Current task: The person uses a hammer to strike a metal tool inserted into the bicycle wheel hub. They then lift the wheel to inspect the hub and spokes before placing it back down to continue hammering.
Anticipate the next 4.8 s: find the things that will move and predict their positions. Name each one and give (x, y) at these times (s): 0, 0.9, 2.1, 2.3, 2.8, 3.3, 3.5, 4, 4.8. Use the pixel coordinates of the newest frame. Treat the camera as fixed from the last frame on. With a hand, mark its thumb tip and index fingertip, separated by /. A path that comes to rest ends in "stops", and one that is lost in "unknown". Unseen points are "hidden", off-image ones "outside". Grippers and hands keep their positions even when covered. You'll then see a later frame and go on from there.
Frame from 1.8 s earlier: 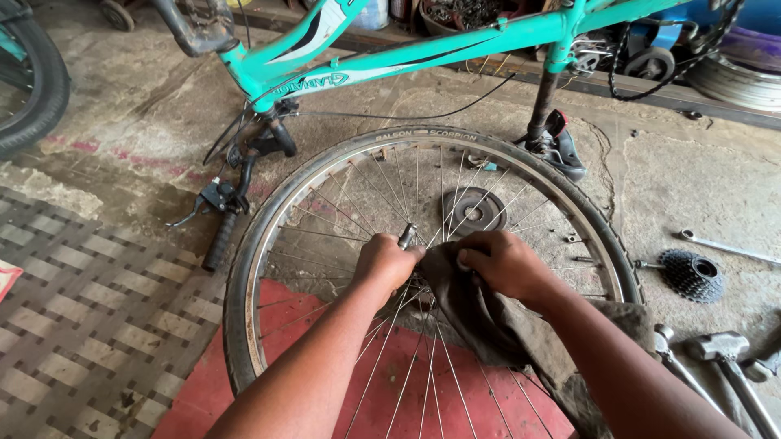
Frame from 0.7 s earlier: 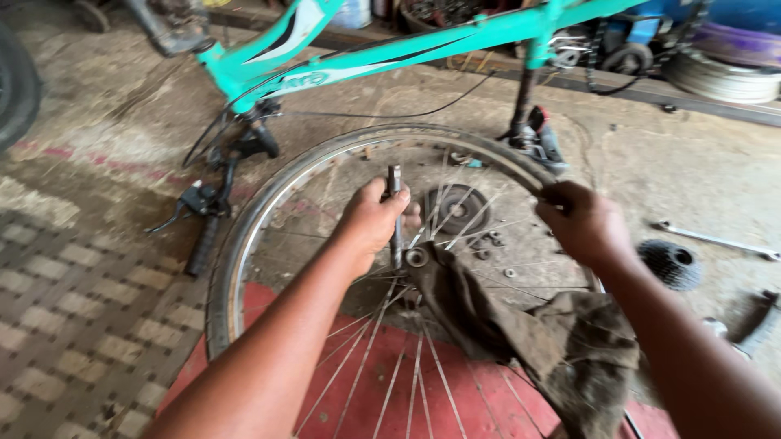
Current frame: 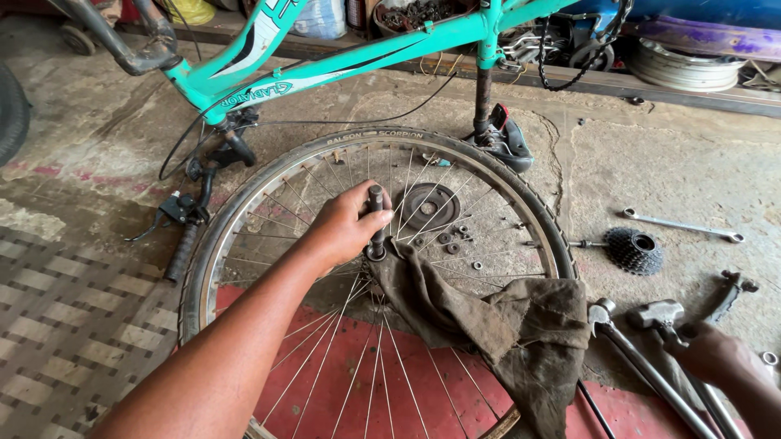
small sledgehammer: (681, 354) (658, 292) (390, 234) (385, 218) (358, 225) (403, 190) (386, 234) (411, 164) (480, 177)
left hand: (389, 216)/(383, 211) (378, 247)/(364, 210) (378, 247)/(373, 214) (379, 250)/(371, 216) (379, 249)/(368, 214) (381, 250)/(372, 218) (382, 252)/(373, 215) (382, 248)/(375, 217) (380, 228)/(373, 208)
right hand: (662, 342)/(676, 334) (642, 290)/(663, 299) (418, 250)/(407, 199) (418, 230)/(410, 186) (404, 238)/(388, 181) (436, 201)/(423, 154) (412, 247)/(389, 202) (444, 180)/(432, 113) (493, 199)/(489, 158)

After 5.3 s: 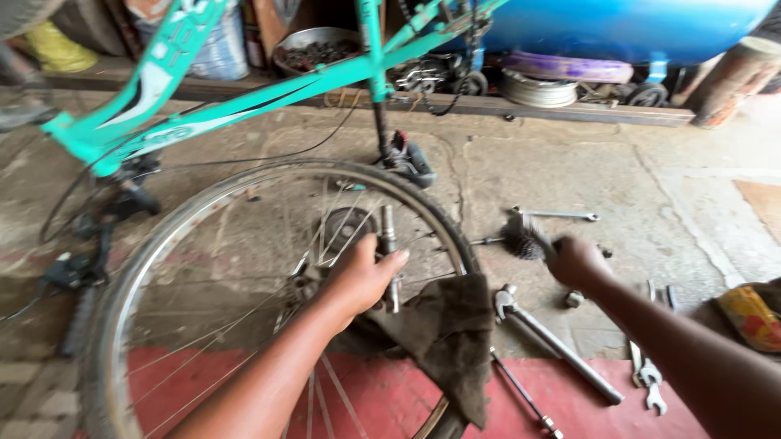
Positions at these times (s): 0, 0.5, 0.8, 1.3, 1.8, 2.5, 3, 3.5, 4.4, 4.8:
steel punch rod: (390, 256) (391, 236) (397, 235) (306, 223) (287, 254) (295, 264) (293, 259) (295, 258) (291, 261) (296, 267)
small sledgehammer: (549, 251) (573, 304) (574, 316) (549, 312) stops
steel claw hammer: (545, 337) (545, 337) (545, 337) (538, 297) (499, 185) (289, 248) (293, 240) (293, 240) (288, 244) (285, 268)
left hand: (404, 254)/(392, 262) (395, 216)/(400, 235) (402, 211)/(407, 235) (319, 213)/(312, 212) (299, 265)/(291, 255) (301, 280)/(295, 247) (300, 274)/(295, 256) (301, 275)/(295, 258) (298, 277)/(294, 245) (302, 280)/(303, 253)
right hand: (544, 252)/(553, 259) (570, 317)/(571, 292) (555, 308)/(559, 309) (548, 298)/(552, 296) (498, 202)/(514, 196) (321, 263)/(311, 224) (319, 260)/(336, 248) (324, 260)/(313, 209) (315, 263)/(298, 217) (327, 282)/(299, 239)

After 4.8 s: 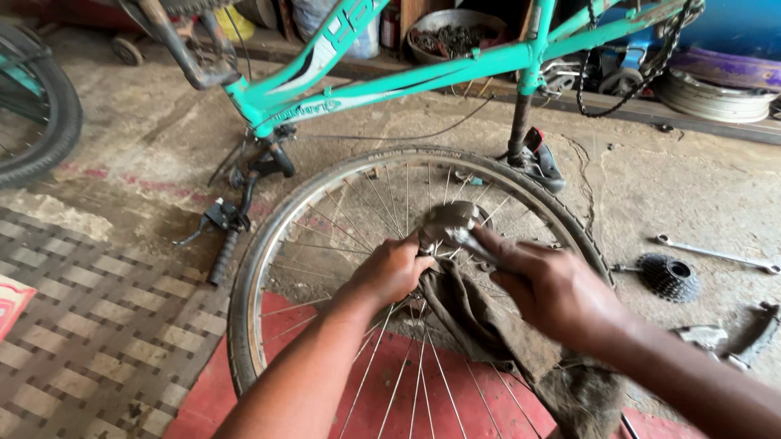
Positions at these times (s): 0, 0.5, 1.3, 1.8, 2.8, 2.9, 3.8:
steel punch rod: (425, 248) (413, 235) (424, 243) (374, 205) (417, 243) (427, 242) (431, 236)
steel claw hammer: (486, 251) (506, 205) (534, 130) (500, 259) (490, 249) (497, 251) (461, 282)
left hand: (429, 262)/(432, 236) (426, 250)/(417, 239) (431, 255)/(426, 241) (386, 213)/(378, 212) (436, 260)/(424, 239) (436, 261)/(427, 253) (435, 262)/(423, 259)
right hand: (487, 272)/(465, 222) (503, 231)/(493, 168) (525, 161)/(543, 78) (494, 278)/(501, 265) (483, 263)/(490, 231) (492, 268)/(498, 237) (456, 294)/(446, 253)

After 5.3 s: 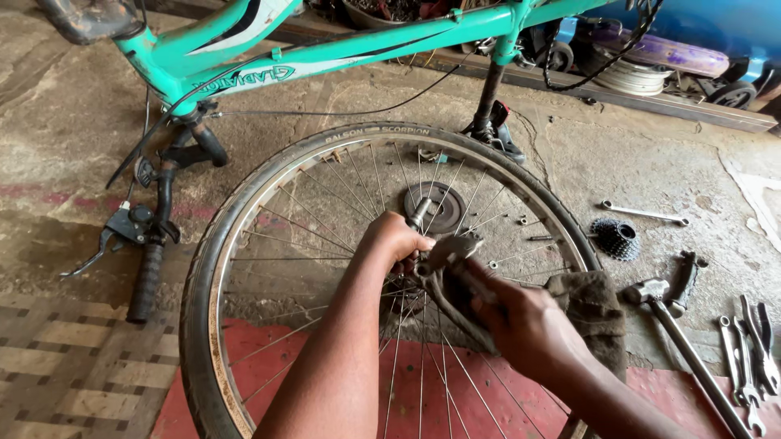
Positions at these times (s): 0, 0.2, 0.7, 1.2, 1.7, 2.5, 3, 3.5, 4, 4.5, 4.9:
steel punch rod: (416, 219) (417, 219) (415, 220) (408, 214) (399, 214) (404, 238) (404, 240) (406, 240) (401, 244) stops
steel claw hammer: (481, 285) (483, 280) (468, 274) (470, 275) (468, 274) (474, 279) (470, 285) (468, 286) (469, 286) (465, 285) (462, 277)
left hand: (432, 246)/(417, 248) (433, 245)/(414, 245) (415, 240)/(411, 246) (419, 236)/(415, 242) (413, 234)/(405, 243) (411, 258)/(407, 255) (410, 261)/(407, 261) (404, 258)/(396, 258) (411, 261)/(403, 261) (404, 263)/(400, 264) (403, 264)/(398, 265)
right hand: (473, 302)/(466, 257) (480, 296)/(466, 250) (464, 289)/(452, 245) (461, 288)/(452, 242) (465, 291)/(461, 246) (467, 297)/(475, 246) (462, 298)/(467, 249) (461, 304)/(467, 258) (462, 302)/(466, 252) (461, 301)/(457, 256) (464, 298)/(455, 255)

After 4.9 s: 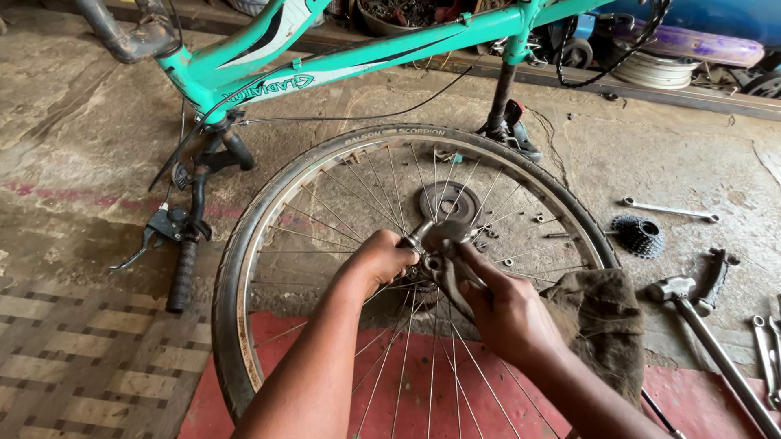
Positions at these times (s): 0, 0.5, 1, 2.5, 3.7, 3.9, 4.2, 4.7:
steel punch rod: (411, 241) (411, 239) (410, 238) (393, 230) (453, 227) stops
steel claw hammer: (471, 271) (485, 270) (478, 282) (546, 277) (707, 253) (699, 252) (690, 251) (553, 229)
dirty brown rag: (582, 320) (582, 320) (582, 320) (589, 314) (775, 330) stops
left hand: (415, 260)/(411, 261) (419, 256)/(415, 257) (418, 254)/(412, 256) (414, 239)/(399, 251) (471, 236)/(465, 227) (470, 236)/(463, 227) (471, 238)/(464, 228) (467, 244)/(457, 233)
right hand: (472, 291)/(465, 250) (476, 283)/(480, 235) (468, 290)/(465, 249) (550, 295)/(547, 269) (665, 265)/(695, 261) (658, 269)/(688, 266) (649, 268)/(680, 265) (534, 250)/(528, 184)

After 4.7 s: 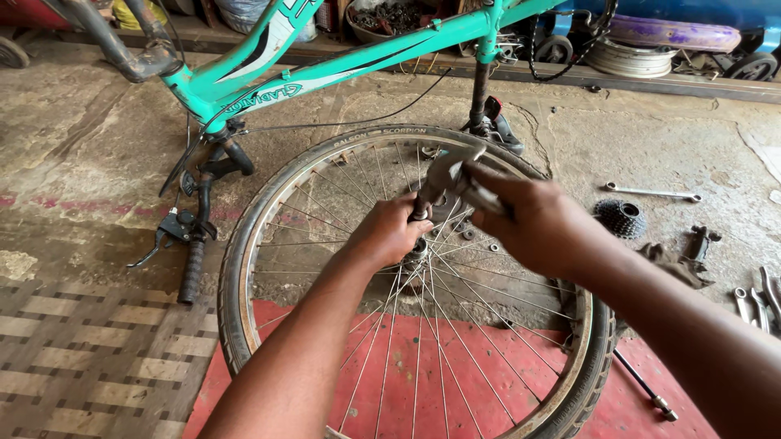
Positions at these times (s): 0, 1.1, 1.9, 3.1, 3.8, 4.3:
steel claw hammer: (486, 200) (512, 176) (502, 179) (488, 189) (501, 179) (483, 187)
right hand: (469, 219)/(465, 164) (500, 192)/(506, 138) (491, 195)/(495, 138) (491, 211)/(484, 180) (491, 193)/(495, 143) (470, 201)/(470, 163)

